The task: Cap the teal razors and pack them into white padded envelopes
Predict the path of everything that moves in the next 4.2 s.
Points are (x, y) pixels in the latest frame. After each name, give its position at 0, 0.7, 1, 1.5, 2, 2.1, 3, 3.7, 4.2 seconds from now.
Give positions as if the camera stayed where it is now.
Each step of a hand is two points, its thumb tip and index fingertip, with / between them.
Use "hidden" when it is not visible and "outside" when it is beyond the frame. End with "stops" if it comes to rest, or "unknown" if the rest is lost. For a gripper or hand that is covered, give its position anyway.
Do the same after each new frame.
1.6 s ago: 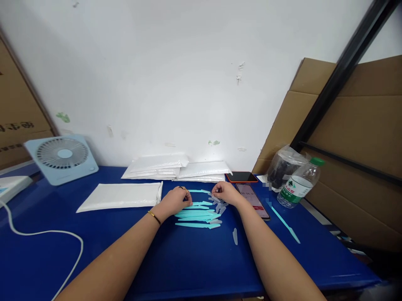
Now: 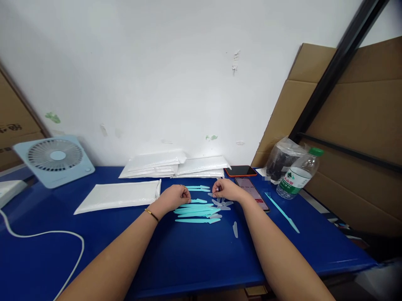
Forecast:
left hand: (190, 201)/(188, 201) (189, 191)/(188, 193) (190, 191)/(189, 193) (189, 190)/(188, 192) (193, 192)/(192, 190) (193, 197)/(193, 192) (185, 184)/(185, 190) (192, 198)/(193, 195) (189, 190)/(190, 193)
right hand: (214, 196)/(214, 194) (209, 193)/(210, 192) (209, 193)/(209, 192) (209, 193)/(209, 191) (208, 193)/(208, 191) (212, 198)/(213, 195) (211, 183)/(207, 184) (223, 191)/(217, 192) (218, 192)/(217, 191)

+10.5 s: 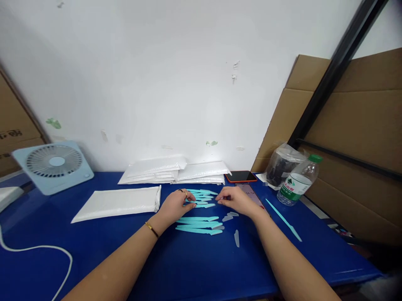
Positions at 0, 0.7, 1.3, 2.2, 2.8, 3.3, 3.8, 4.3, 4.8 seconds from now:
clear razor cap: (237, 238) (237, 238) (237, 238) (237, 238) (225, 208) (223, 214) (216, 212) (212, 209) hidden
left hand: (195, 205)/(195, 203) (195, 210)/(194, 211) (193, 212)/(194, 214) (200, 224)/(198, 220) (195, 213)/(194, 214) (195, 213)/(195, 214) (195, 213)/(195, 214) (196, 211)/(197, 212) (191, 224)/(193, 227)
right hand: (219, 202)/(216, 201) (216, 209)/(214, 209) (226, 216)/(225, 214) (239, 238)/(229, 228) (229, 212)/(221, 213) (226, 216)/(225, 214) (221, 210)/(218, 212) (214, 209)/(213, 210) (224, 220)/(217, 219)

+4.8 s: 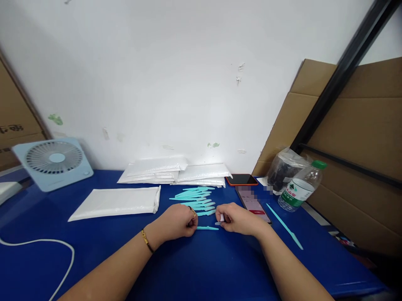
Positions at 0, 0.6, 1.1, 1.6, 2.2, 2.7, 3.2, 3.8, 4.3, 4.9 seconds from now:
bunch of teal razors: (197, 200) (197, 200) (197, 200) (199, 199) (203, 213) (209, 211) (199, 225) (222, 256) (203, 230) (207, 237)
single teal razor: (204, 228) (201, 199) (203, 203) hidden hidden hidden hidden hidden hidden hidden
clear razor cap: (219, 223) (221, 193) (211, 200) hidden hidden hidden hidden hidden hidden hidden
left hand: (191, 227)/(193, 231) (196, 204)/(194, 208) (196, 204)/(195, 209) (197, 211)/(190, 185) (195, 216)/(197, 210) (208, 209)/(208, 207) unknown
right hand: (225, 224)/(218, 223) (226, 190)/(226, 189) (214, 200)/(216, 199) (206, 217)/(208, 185) (205, 218)/(203, 208) (204, 209)/(204, 190) (188, 218)/(191, 213) (214, 270)/(208, 256) (208, 234)/(205, 226) (205, 252)/(219, 253)

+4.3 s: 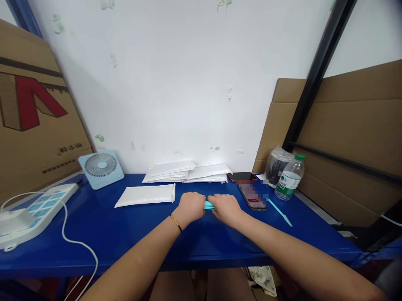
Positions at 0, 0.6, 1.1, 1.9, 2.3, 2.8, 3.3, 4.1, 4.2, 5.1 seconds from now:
white padded envelope: (147, 195) (147, 195) (163, 198) (183, 197) (183, 194) (187, 193) (190, 187) (198, 186) (195, 178) (169, 164)
bunch of teal razors: (209, 205) (211, 209) (214, 199) (203, 191) (212, 180) (207, 184) hidden hidden hidden hidden
left hand: (203, 208)/(201, 207) (171, 212)/(175, 180) (166, 205)/(172, 195) (190, 198)/(198, 180) (187, 197)/(193, 179) (193, 195)/(197, 178) (195, 183)/(190, 168) (196, 198)/(199, 188) (185, 191)/(189, 185) (167, 171)/(158, 168)
right hand: (213, 211)/(211, 207) (211, 223)/(221, 225) (217, 210)/(222, 209) (212, 185)/(209, 182) (228, 178)/(223, 177) (214, 185)/(206, 177) (205, 175)/(193, 164) (198, 165)/(211, 167) (200, 157)/(212, 162) (222, 163)/(230, 163)

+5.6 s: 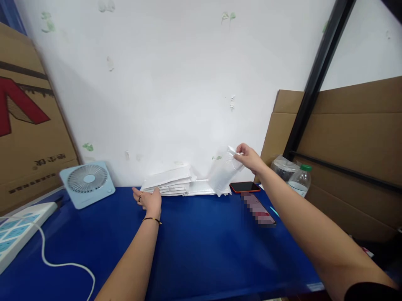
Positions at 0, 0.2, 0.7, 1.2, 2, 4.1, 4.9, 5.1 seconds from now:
white padded envelope: (225, 171) (235, 181) (196, 207) (200, 192) (155, 192) (163, 231) stops
bunch of teal razors: hidden hidden hidden hidden (217, 224) (230, 234) stops
single teal razor: (274, 212) (274, 212) (274, 212) (274, 212) (274, 212) (274, 212) (296, 229) (303, 224)
left hand: (158, 186)/(135, 188) (190, 192)/(201, 201) (181, 193)/(180, 187) (204, 183)/(192, 174) (154, 186)/(153, 175) unknown
right hand: (236, 156)/(236, 152) (234, 161)/(229, 152) (250, 216)/(238, 208) unknown

